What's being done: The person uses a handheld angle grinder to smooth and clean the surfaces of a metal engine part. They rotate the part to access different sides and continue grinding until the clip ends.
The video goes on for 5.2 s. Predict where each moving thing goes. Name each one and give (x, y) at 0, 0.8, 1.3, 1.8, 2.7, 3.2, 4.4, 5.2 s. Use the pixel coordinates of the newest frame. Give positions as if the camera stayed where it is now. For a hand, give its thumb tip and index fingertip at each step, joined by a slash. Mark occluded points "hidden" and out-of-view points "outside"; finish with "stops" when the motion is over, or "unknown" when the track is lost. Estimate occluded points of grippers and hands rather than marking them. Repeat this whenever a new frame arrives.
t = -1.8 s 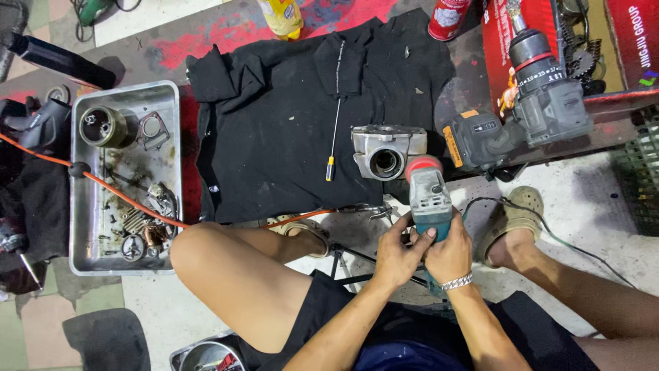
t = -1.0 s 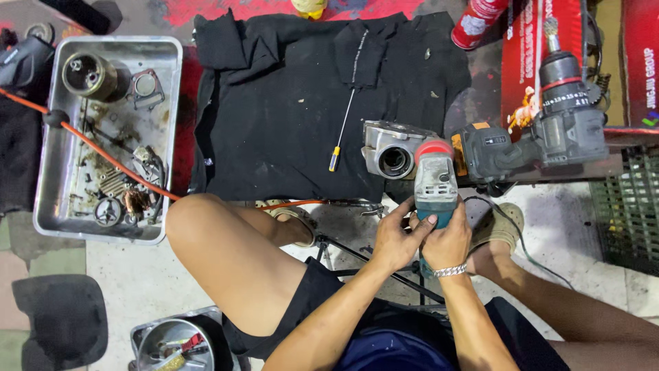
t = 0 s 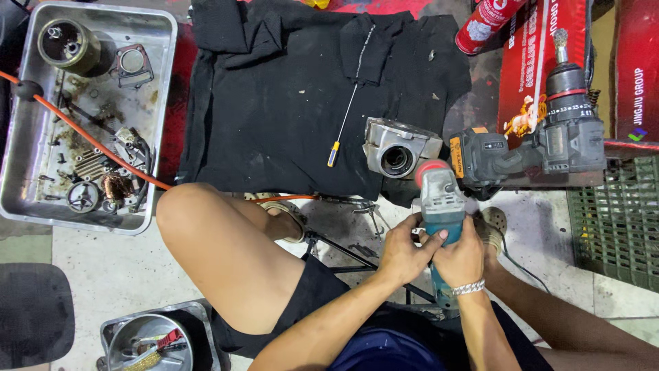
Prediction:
teal angle grinder: (444, 222) (455, 217) (457, 210) (446, 226) (449, 227) (414, 226) (359, 184) (361, 174)
left hand: (445, 235)/(426, 217) (458, 223)/(432, 205) (460, 218)/(436, 200) (453, 236)/(432, 224) (454, 234)/(435, 228) (423, 232)/(406, 224) (361, 193)/(347, 179) (361, 180)/(354, 169)
right hand: (421, 232)/(451, 216) (430, 219)/(457, 211) (433, 214)/(462, 210) (428, 237)/(454, 219) (446, 242)/(465, 204) (417, 237)/(428, 202) (348, 192)/(374, 165) (356, 180)/(381, 157)

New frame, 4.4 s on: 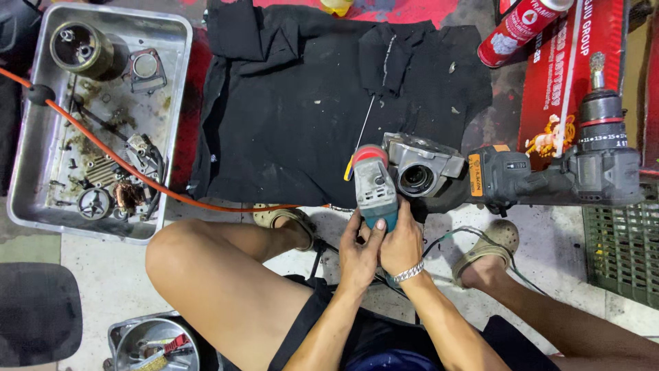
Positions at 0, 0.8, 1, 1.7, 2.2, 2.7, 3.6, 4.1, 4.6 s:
teal angle grinder: (379, 210) (381, 200) (383, 203) (428, 223) (449, 231) (459, 243) (483, 250) stops
finned metal engine cylinder head: (422, 165) (422, 165) (422, 165) (422, 165) (422, 165) (412, 167) (442, 180) (401, 139) (391, 140)
left hand: (382, 222)/(366, 203) (383, 209)/(374, 194) (384, 213)/(375, 197) (433, 235)/(409, 209) (458, 244)/(429, 213) (399, 181)/(383, 172) (400, 170)/(444, 158) (373, 153)/(368, 118) (360, 146)/(370, 152)
right hand: (368, 219)/(396, 190) (376, 207)/(404, 183) (376, 210)/(407, 185) (399, 230)/(433, 214) (425, 235)/(444, 224) (443, 239)/(457, 233) (464, 248)/(479, 243) (456, 247)/(472, 241) (460, 248)/(475, 240)

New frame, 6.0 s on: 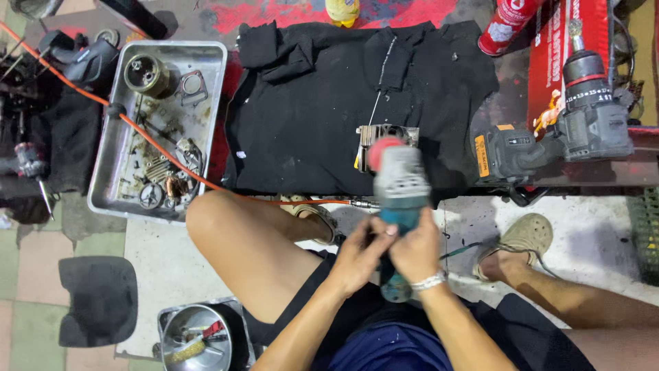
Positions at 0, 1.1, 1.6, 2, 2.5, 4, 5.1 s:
teal angle grinder: (399, 213) (357, 194) (395, 195) (491, 211) (512, 229) (486, 220) (483, 221)
finned metal engine cylinder head: (383, 139) (383, 139) (383, 139) (406, 161) (401, 148) (401, 142) (401, 142)
left hand: (391, 230)/(383, 229) (347, 201)/(353, 201) (350, 197)/(338, 186) (434, 179)/(371, 160) (385, 181)/(391, 133) (390, 179)/(398, 136) (390, 177)/(399, 138)
right hand: (377, 222)/(402, 206) (336, 198)/(372, 193) (374, 194)/(400, 175) (463, 211)/(482, 197) (486, 239)/(507, 213) (465, 236)/(483, 199) (463, 237)/(479, 201)

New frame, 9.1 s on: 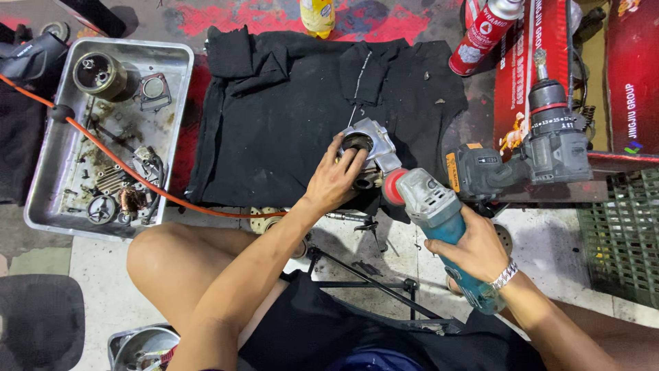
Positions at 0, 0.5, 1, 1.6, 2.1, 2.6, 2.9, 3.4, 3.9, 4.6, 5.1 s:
left hand: (354, 187)/(365, 149) (355, 188)/(362, 143) (356, 188)/(362, 144) (354, 188)/(361, 145) (352, 189)/(357, 145) (353, 188)/(358, 146) (353, 187)/(357, 146) (353, 188)/(359, 145) (357, 187)/(364, 144) (355, 185)/(360, 137) (371, 174)/(349, 129)

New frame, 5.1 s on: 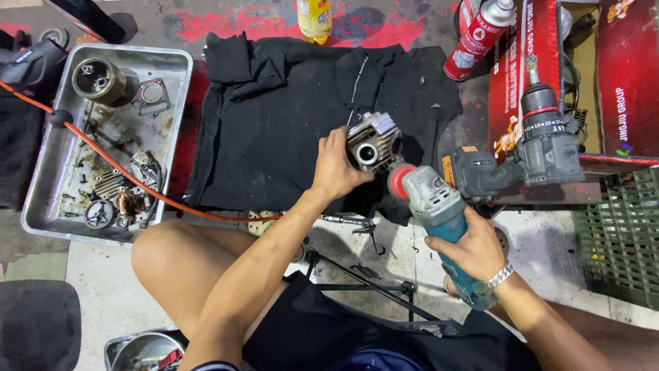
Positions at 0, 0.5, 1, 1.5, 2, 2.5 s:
teal angle grinder: (447, 227) (453, 227) (445, 225) (428, 220) (439, 216) (438, 210)
finned metal engine cylinder head: (373, 142) (364, 151) stops
left hand: (369, 174)/(347, 129) (364, 177)/(343, 137) (356, 184)/(339, 129) stops
right hand: (428, 242)/(446, 208) (438, 239)/(453, 209) (429, 237)/(448, 209) (412, 235)/(436, 199) (423, 231)/(443, 203) (422, 223)/(442, 194)

